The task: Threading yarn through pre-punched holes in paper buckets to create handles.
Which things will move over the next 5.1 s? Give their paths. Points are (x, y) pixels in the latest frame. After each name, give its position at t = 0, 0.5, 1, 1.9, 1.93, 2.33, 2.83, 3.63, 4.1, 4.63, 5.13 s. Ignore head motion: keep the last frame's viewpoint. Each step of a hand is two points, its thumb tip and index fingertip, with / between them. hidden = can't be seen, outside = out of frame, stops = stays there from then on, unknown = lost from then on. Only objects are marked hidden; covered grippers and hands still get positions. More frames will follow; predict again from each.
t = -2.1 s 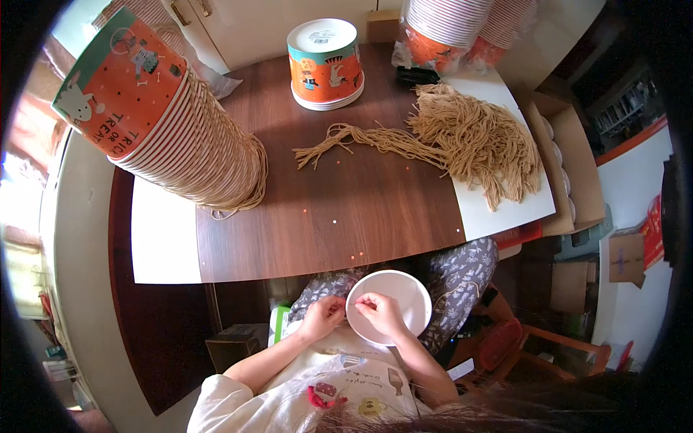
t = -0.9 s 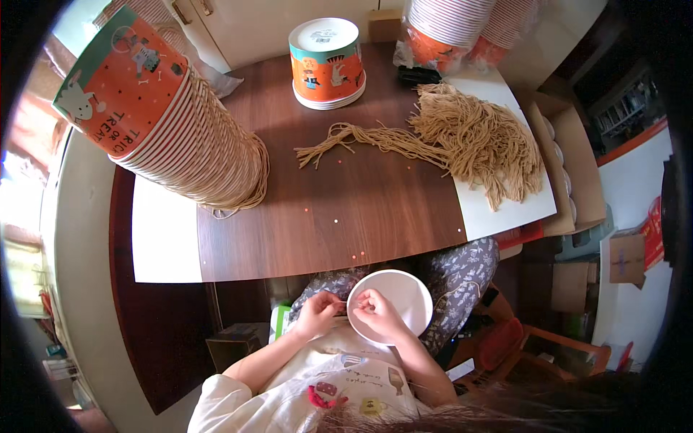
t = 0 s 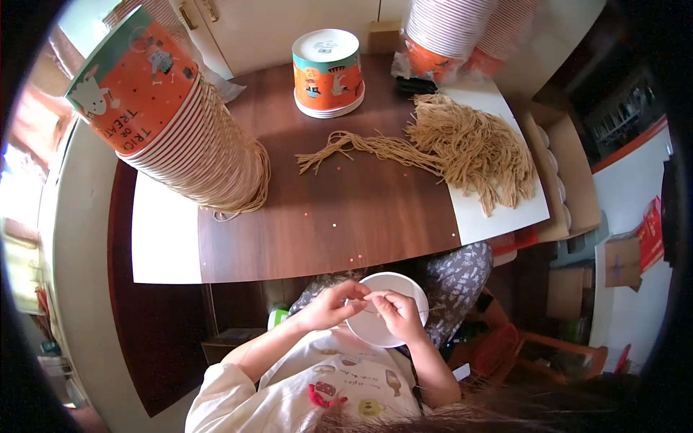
tan yarn strand: (372, 305) (373, 300) (370, 270) stops
left hand: (363, 303)/(367, 295) (359, 305)/(360, 302) (350, 298)/(356, 302) (347, 301)/(345, 300) (347, 301)/(344, 300) (349, 300)/(344, 296) (341, 308)/(339, 300) (331, 304)/(331, 299) (343, 306)/(344, 300) stops
right hand: (374, 298)/(367, 298) (374, 288)/(374, 274) (357, 307)/(362, 301) (340, 323)/(345, 321) (344, 318)/(349, 315) (348, 308)/(355, 298) stops

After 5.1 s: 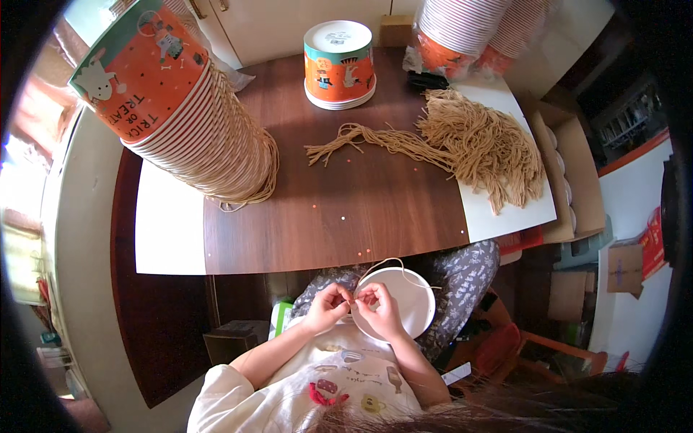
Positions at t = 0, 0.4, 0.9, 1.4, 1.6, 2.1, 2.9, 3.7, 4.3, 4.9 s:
tan yarn strand: (375, 265) (374, 266) (374, 266) (364, 297) stops

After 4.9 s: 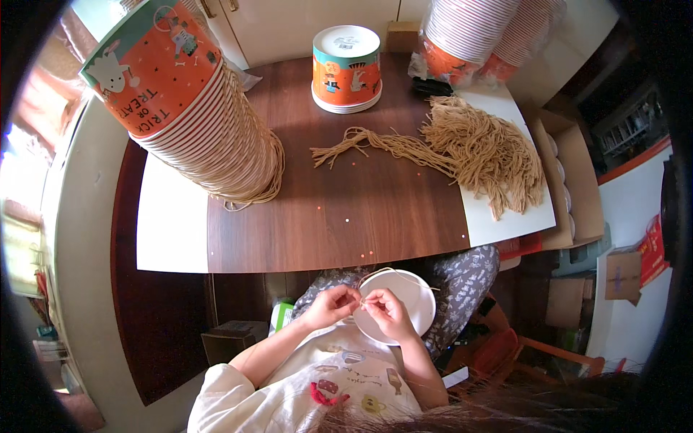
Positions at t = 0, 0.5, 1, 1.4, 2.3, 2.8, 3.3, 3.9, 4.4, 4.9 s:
tan yarn strand: (361, 296) (360, 297) (361, 298) (362, 301) (367, 295) (372, 295) (375, 295) (373, 296) (379, 293) (381, 293)
left hand: (355, 307)/(357, 301) (355, 308)/(357, 302) (356, 305)/(359, 302) (357, 304)/(360, 303) (361, 300)/(363, 298) (366, 299)/(369, 298) (371, 301)/(371, 298) stops
right hand: (367, 305)/(368, 299) (366, 303)/(366, 298) (367, 302)/(368, 297) (369, 301)/(367, 295) (369, 302)/(371, 296) (371, 303)/(376, 295) (377, 298)/(378, 295) (378, 298)/(379, 295) (383, 297)/(383, 293) (385, 298)/(384, 294)

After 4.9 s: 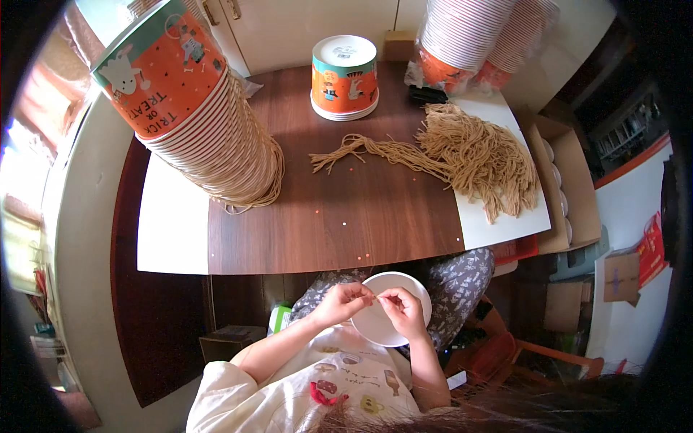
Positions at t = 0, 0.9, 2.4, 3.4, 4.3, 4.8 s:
tan yarn strand: (377, 296) (375, 297) (350, 296) (359, 297) (363, 299) (367, 301)
left hand: (369, 299)/(371, 299) (367, 295)/(369, 296) (344, 298)/(345, 294) (354, 300)/(357, 298) (357, 298)/(359, 297) (360, 298)/(362, 301)
right hand: (381, 300)/(380, 296) (378, 300)/(378, 295) (355, 301)/(357, 297) (364, 298)/(366, 296) (364, 302)/(369, 298) (369, 298)/(375, 297)

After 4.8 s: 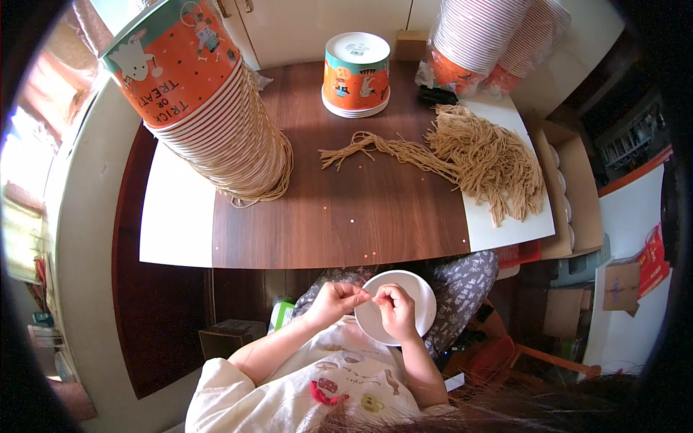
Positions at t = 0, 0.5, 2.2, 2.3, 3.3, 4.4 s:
tan yarn strand: (371, 299) (378, 300) (358, 338) (356, 338) (374, 332) (443, 320)
left hand: (365, 296)/(366, 299) (370, 299)/(372, 300) (357, 303)/(351, 301) (356, 303)/(351, 302) (358, 300)/(355, 296) (428, 289)/(432, 284)
right hand: (374, 296)/(379, 296) (382, 297)/(385, 300) (365, 374)/(376, 357) (362, 377)/(372, 360) (404, 370)/(416, 357) (468, 337)/(477, 328)

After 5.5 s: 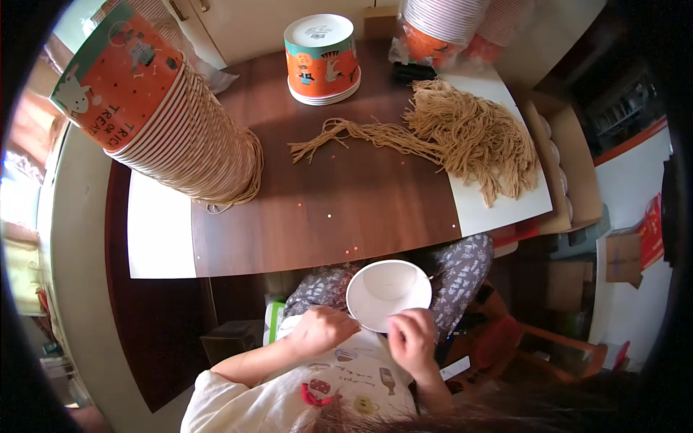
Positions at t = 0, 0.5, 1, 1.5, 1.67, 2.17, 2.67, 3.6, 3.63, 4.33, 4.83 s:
tan yarn strand: (374, 330) (354, 332) (357, 312) (356, 313) (356, 313) (355, 312) (359, 320) (358, 320) (358, 320) (368, 310) (365, 311)
left hand: (354, 331)/(351, 327) (349, 336)/(342, 332) (346, 317)/(350, 313) (350, 320)/(355, 317) (350, 320)/(355, 316) (353, 318)/(355, 312) (348, 313)/(349, 311) (332, 305)/(335, 307) (331, 304)/(334, 306) (361, 316)/(365, 310) (355, 309)/(360, 308)
right hand: (394, 323)/(394, 317) (358, 335)/(358, 329) (364, 312)/(365, 311) (362, 312)/(364, 312) (361, 313)/(364, 312) (359, 312)/(362, 311) (368, 328)/(371, 322) (366, 328)/(367, 320) (364, 328)/(366, 319) (375, 306)/(369, 303) (363, 316)/(368, 310)

